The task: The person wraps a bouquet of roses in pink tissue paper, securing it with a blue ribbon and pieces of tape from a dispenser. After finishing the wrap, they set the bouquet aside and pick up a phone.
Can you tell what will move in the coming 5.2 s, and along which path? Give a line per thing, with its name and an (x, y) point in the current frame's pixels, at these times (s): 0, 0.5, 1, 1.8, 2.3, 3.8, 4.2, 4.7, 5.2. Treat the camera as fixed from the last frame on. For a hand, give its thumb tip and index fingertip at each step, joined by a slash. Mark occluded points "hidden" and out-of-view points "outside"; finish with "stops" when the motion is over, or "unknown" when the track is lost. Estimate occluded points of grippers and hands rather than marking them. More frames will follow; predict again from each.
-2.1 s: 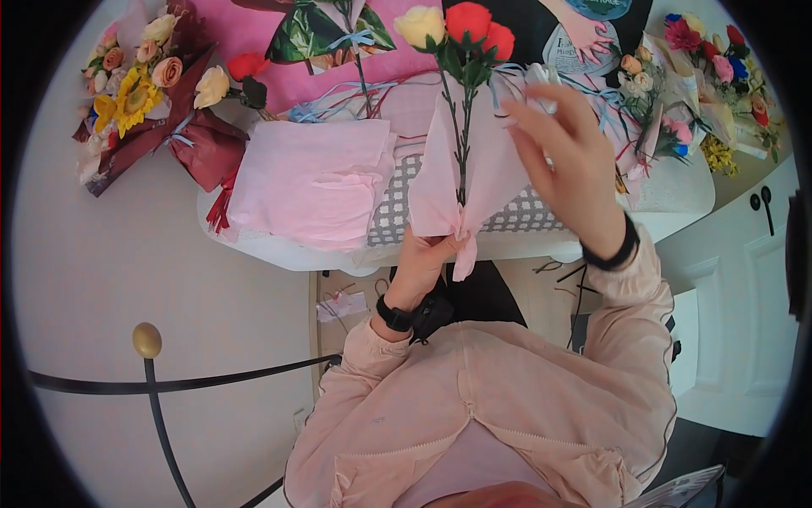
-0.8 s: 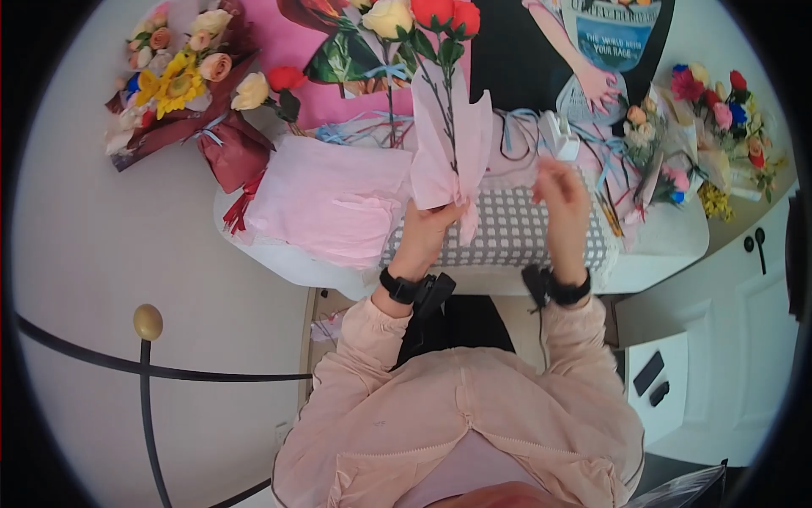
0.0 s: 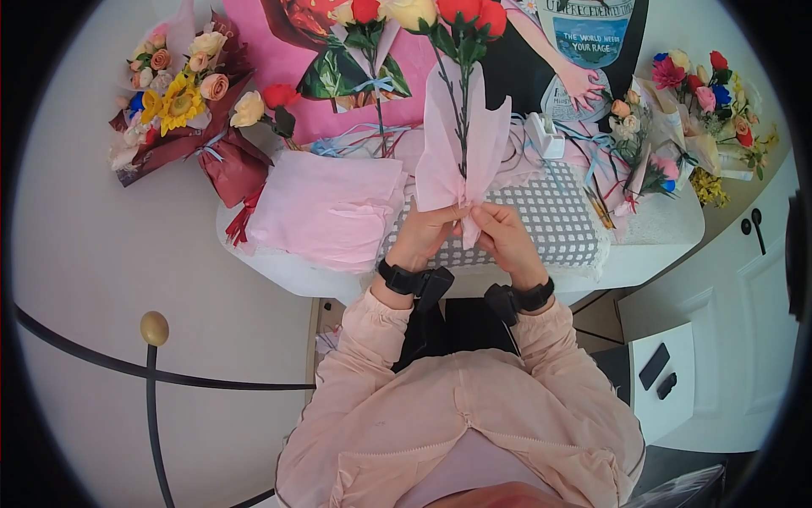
bunch of red and cream roses: (458, 61) (406, 92) (414, 95) (452, 80) (442, 73) (421, 96) (441, 112) (435, 120) (444, 121)
pink tissue paper sheet: (461, 147) (447, 160) (457, 170) (465, 157) (465, 156) (467, 163) (473, 188) (467, 198) (481, 202)
left hand: (463, 206)/(464, 194) (458, 227)/(464, 222) (458, 238)/(460, 232) (453, 226)/(455, 223) (458, 226)/(460, 222) (447, 224)/(458, 226) (447, 249)/(457, 235) (444, 254)/(457, 247) (452, 254)/(462, 244)
right hand: (473, 208)/(462, 223) (466, 229)/(451, 235) (467, 243)/(452, 248) (463, 223)/(467, 237) (463, 226)/(460, 223) (454, 240)/(450, 246) (504, 182)/(490, 175) (507, 193)/(494, 183) (506, 205)/(479, 156)

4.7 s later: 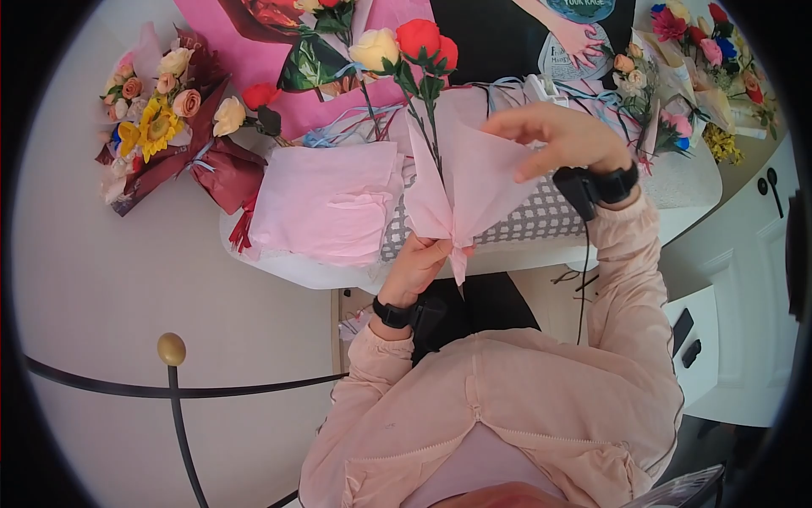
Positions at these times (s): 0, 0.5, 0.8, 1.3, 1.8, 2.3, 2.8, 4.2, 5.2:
bunch of red and cream roses: (421, 97) (431, 96) (435, 100) (444, 100) (441, 91) (444, 94) (464, 83) (446, 78) (457, 139)
pink tissue paper sheet: (464, 178) (481, 181) (474, 182) (472, 190) (471, 189) (470, 193) (479, 195) (468, 126) (461, 185)
left hand: (448, 240)/(462, 230) (457, 238)/(468, 226) (455, 241)/(469, 234) (457, 252)/(474, 244) (461, 254)/(471, 238) (465, 256)/(479, 244) (473, 253)/(481, 237) (459, 184)/(478, 183) (429, 222)/(430, 228)
right hand: (507, 171)/(491, 160) (507, 184)/(470, 132) (523, 193)/(480, 172) (510, 166)/(498, 158) (492, 149)/(522, 148) (475, 132)/(498, 132) (482, 151)/(488, 153) (469, 212)/(466, 219) (505, 182)/(504, 160)

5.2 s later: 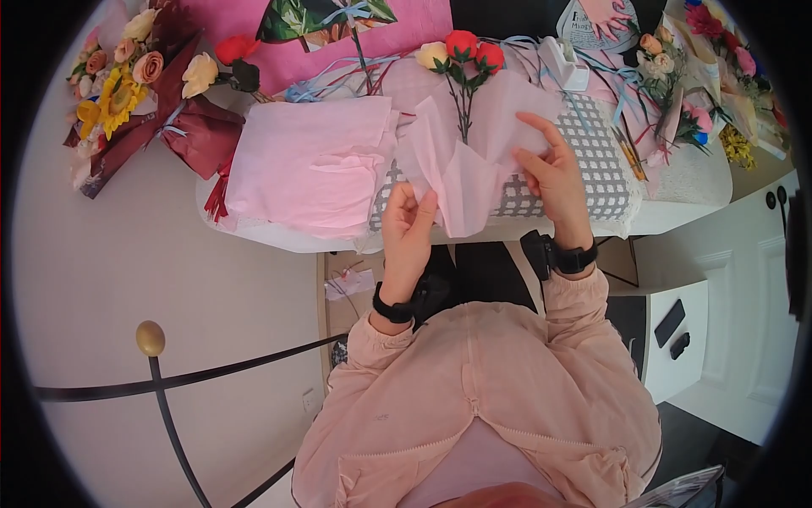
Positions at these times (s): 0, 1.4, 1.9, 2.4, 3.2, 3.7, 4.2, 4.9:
bunch of red and cream roses: (463, 97) (463, 97) (470, 100) (469, 92) (485, 71) stops
pink tissue paper sheet: (467, 152) (485, 180) (492, 177) (497, 168) (499, 180) (486, 167) (492, 165) (461, 150)
left hand: (427, 192)/(427, 200) (466, 268)/(475, 257) (485, 194)/(461, 196) (476, 181)/(463, 182) (470, 239)/(482, 210) (472, 204)/(455, 198) (473, 187)/(478, 174) (466, 216)/(478, 198)
right hand: (518, 154)/(518, 128) (561, 208)/(563, 182) (548, 213)/(546, 188) (547, 211)/(545, 184) (555, 211)/(552, 183) (565, 189)/(550, 184) (562, 199)/(551, 186) (487, 173)/(484, 139)

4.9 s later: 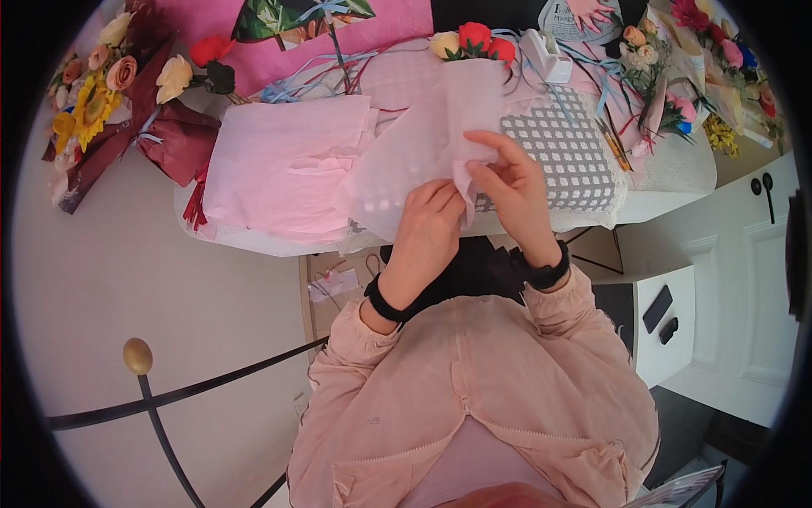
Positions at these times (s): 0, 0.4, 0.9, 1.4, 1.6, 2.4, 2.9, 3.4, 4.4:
pink tissue paper sheet: (444, 146) (423, 146) (420, 146) (421, 146) (419, 145) (422, 149) (431, 148) (446, 143) (430, 148)
left hand: (452, 213)/(463, 195) (456, 219)/(455, 203) (462, 222)/(459, 200) (469, 221)/(463, 198) (465, 219)/(462, 199) (454, 208)/(433, 207) (462, 208)/(449, 183) (460, 212)/(461, 194) (456, 208)/(457, 185)
right hand: (472, 169)/(469, 134) (461, 169)/(465, 119) (469, 190)/(459, 169) (468, 172)/(458, 138) (471, 169)/(460, 142) (469, 183)/(464, 162) (478, 179)/(467, 164) (496, 173)/(479, 154) (448, 97)/(450, 100)

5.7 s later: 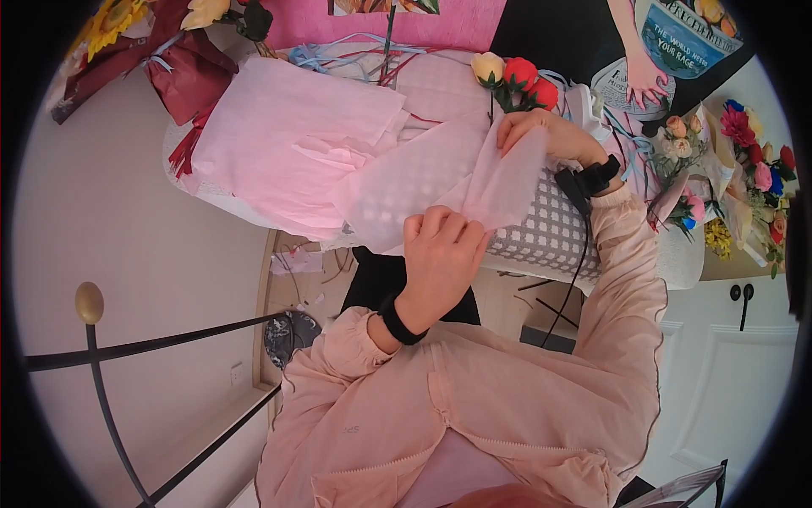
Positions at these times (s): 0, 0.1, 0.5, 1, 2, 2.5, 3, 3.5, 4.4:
left hand: (480, 235)/(473, 236) (477, 229)/(468, 234) (461, 220)/(460, 211) (467, 224)/(461, 188) (472, 238)/(488, 205) (474, 234)/(488, 203) (471, 232)/(471, 228) (464, 225)/(463, 217) (470, 233)/(472, 221)
right hand: (517, 157)/(511, 156) (508, 142)/(506, 151) (496, 144)/(510, 147) (517, 171)/(493, 152) (540, 173)/(514, 172) (514, 158)/(510, 163) (513, 158)/(505, 157) (499, 144)/(492, 144) (523, 146)/(504, 146)

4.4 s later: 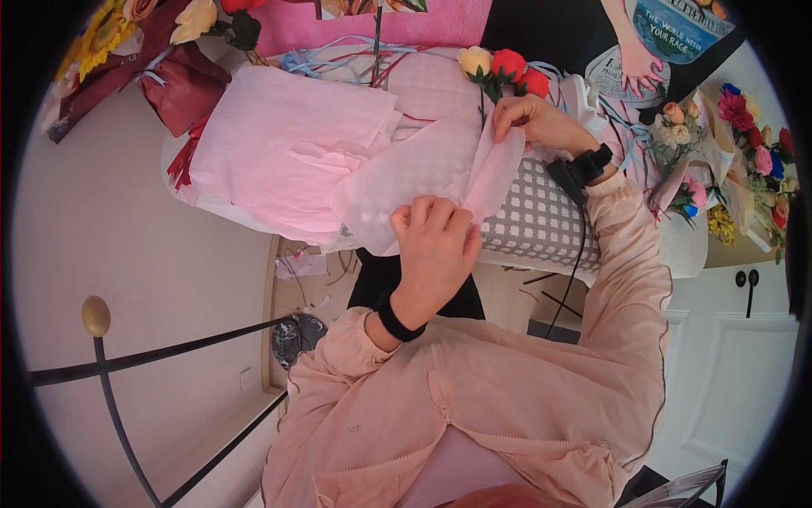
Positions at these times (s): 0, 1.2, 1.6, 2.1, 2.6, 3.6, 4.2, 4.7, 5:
pink tissue paper sheet: (444, 170) (435, 168) (438, 168) (436, 169) (445, 169) (440, 184) (451, 181) (473, 172) (477, 174)
left hand: (468, 231)/(468, 218) (468, 213)/(463, 208) (463, 218)/(470, 209) (466, 232)/(469, 213) (469, 237)/(470, 214) (417, 270)/(411, 267) (446, 240)/(445, 219) (462, 239)/(465, 218) (470, 232)/(465, 215)
right hand: (518, 140)/(498, 141) (501, 131)/(491, 128) (504, 135)/(502, 137) (504, 131)/(493, 134) (492, 223)/(480, 195) (475, 231)/(477, 211) (472, 236)/(474, 220) (475, 240)/(477, 223) (476, 244)/(477, 225)

